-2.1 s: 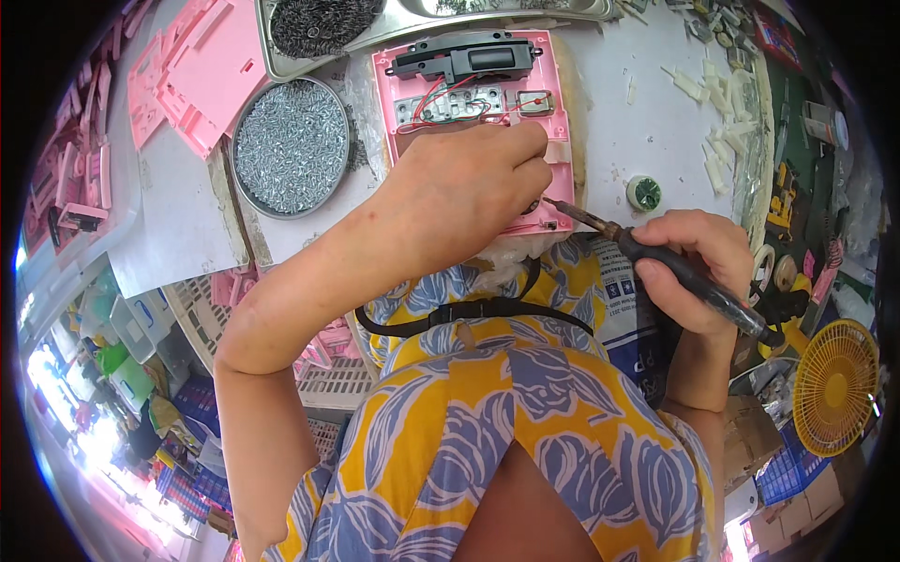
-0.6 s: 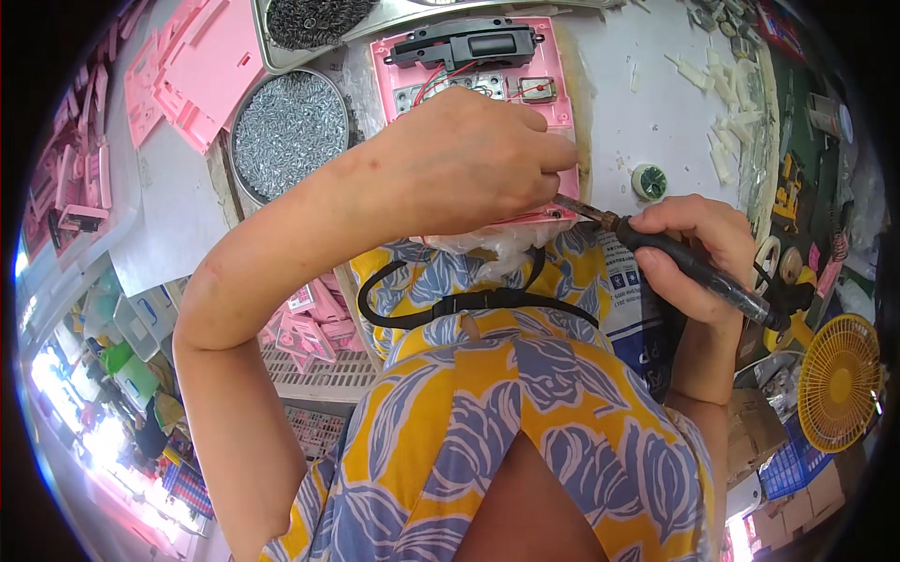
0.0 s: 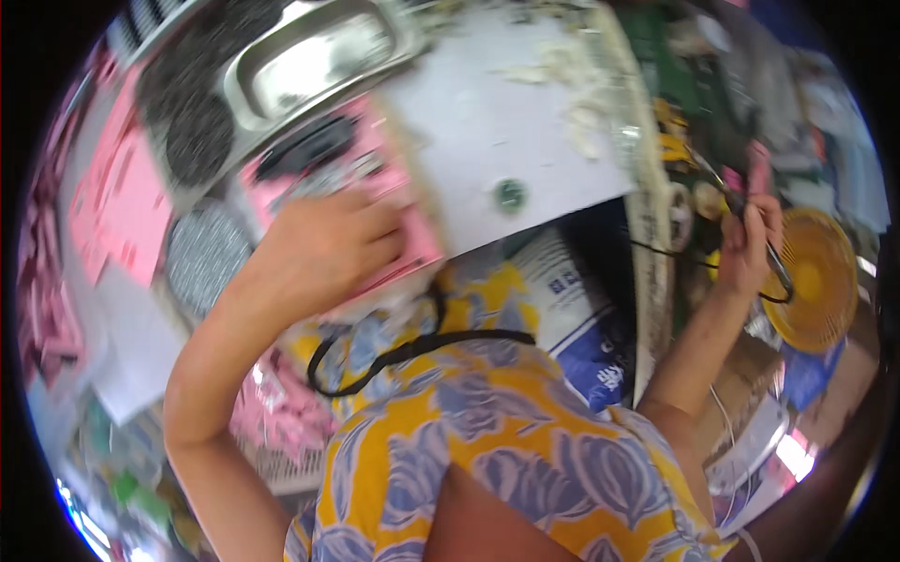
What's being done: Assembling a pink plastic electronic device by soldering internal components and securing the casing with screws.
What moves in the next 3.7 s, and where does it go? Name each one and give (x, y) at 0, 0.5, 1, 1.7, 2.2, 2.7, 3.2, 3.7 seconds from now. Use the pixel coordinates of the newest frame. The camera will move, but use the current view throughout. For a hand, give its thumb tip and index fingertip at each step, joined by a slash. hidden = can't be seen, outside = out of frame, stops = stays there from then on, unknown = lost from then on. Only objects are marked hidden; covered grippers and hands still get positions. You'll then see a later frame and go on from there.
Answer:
black-handled soldering iron: (742, 214) (773, 203) (738, 155) (738, 155) hidden hidden hidden hidden
left hand: (377, 256)/(376, 251) (376, 247)/(401, 221) (324, 218)/(326, 197) (358, 193)/(365, 159) (357, 193)/(367, 159) (355, 222)/(360, 198) (313, 247)/(338, 204) (375, 279)/(376, 174)
right hand: (750, 211)/(750, 204) (770, 178)/(770, 181) (427, 274)/(418, 231) (392, 155)/(414, 146) (405, 144)/(421, 140) (403, 162)/(420, 157) outside unknown

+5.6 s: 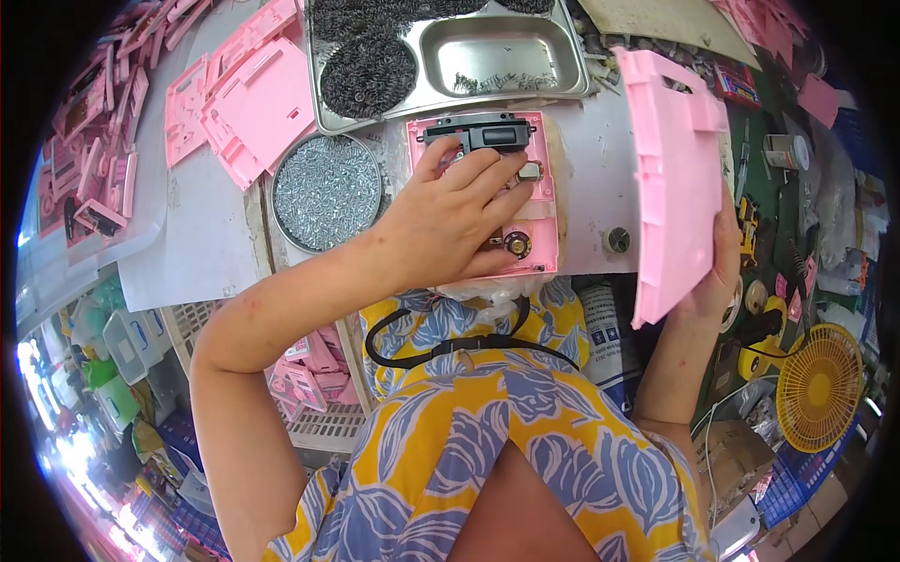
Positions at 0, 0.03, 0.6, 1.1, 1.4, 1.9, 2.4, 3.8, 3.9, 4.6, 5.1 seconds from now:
pink plastic back cover: (675, 183) (664, 181) (508, 189) (480, 195) (482, 198) (480, 189) stops
grey electric screwdriver: hidden hidden hidden hidden hidden hidden (722, 169) (727, 305) (728, 314) (756, 333) (763, 224)
left hand: (499, 259)/(525, 186) (503, 260)/(528, 187) (468, 231)/(434, 139) (445, 246)/(406, 182) (435, 251)/(419, 203) (328, 178)/(318, 184) (452, 231)/(446, 226) (507, 270)/(483, 262) (504, 270)/(480, 261) (531, 288)/(537, 272) (365, 185)/(352, 178)
right hand: (726, 214)/(699, 162) (718, 210)/(689, 159) (548, 233)/(572, 168) (528, 225)/(529, 158) (524, 225)/(524, 160) unknown

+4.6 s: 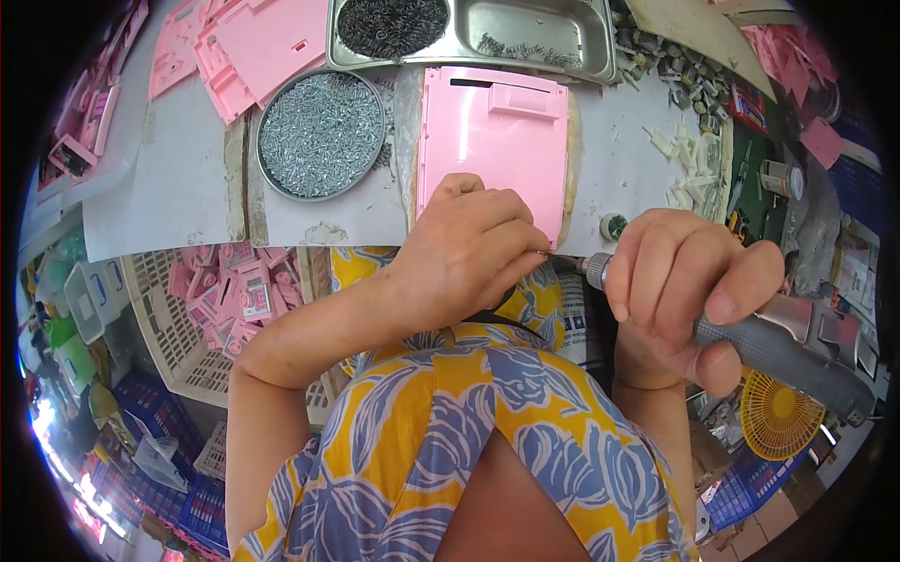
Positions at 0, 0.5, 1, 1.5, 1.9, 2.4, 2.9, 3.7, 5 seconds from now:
grey electric screwdriver: (752, 334) (764, 226) (727, 188) (771, 249) (756, 220) (725, 67) (744, 41) outside outside
left hand: (531, 263)/(542, 247) (363, 133)/(350, 124) (328, 109)/(313, 112) (510, 214)/(518, 196) (497, 197)/(502, 176) (318, 117)/(310, 117) (334, 112)/(317, 114) (388, 141)/(376, 116) (424, 155)/(412, 146)
right hand: (707, 389)/(728, 308) (712, 216)/(714, 157) (625, 170)/(627, 139) (754, 318)/(752, 208) (734, 275)/(718, 172) (637, 49)/(636, 28) (703, 45)/outside (550, 18)/outside (445, 74)/(399, 4)

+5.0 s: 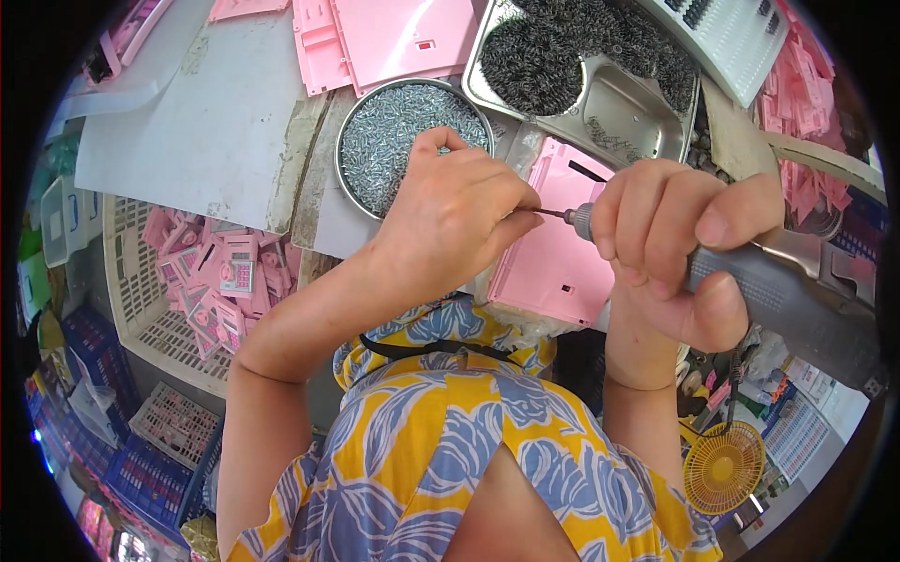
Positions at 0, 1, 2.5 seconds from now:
grey electric screwdriver: (759, 284) (744, 250) (764, 447)
left hand: (526, 221)/(523, 212) (449, 126)/(432, 131) (623, 214)/(632, 193)
right hand: (722, 314)/(718, 228) (662, 246)/(650, 183) (712, 479)/(734, 425)

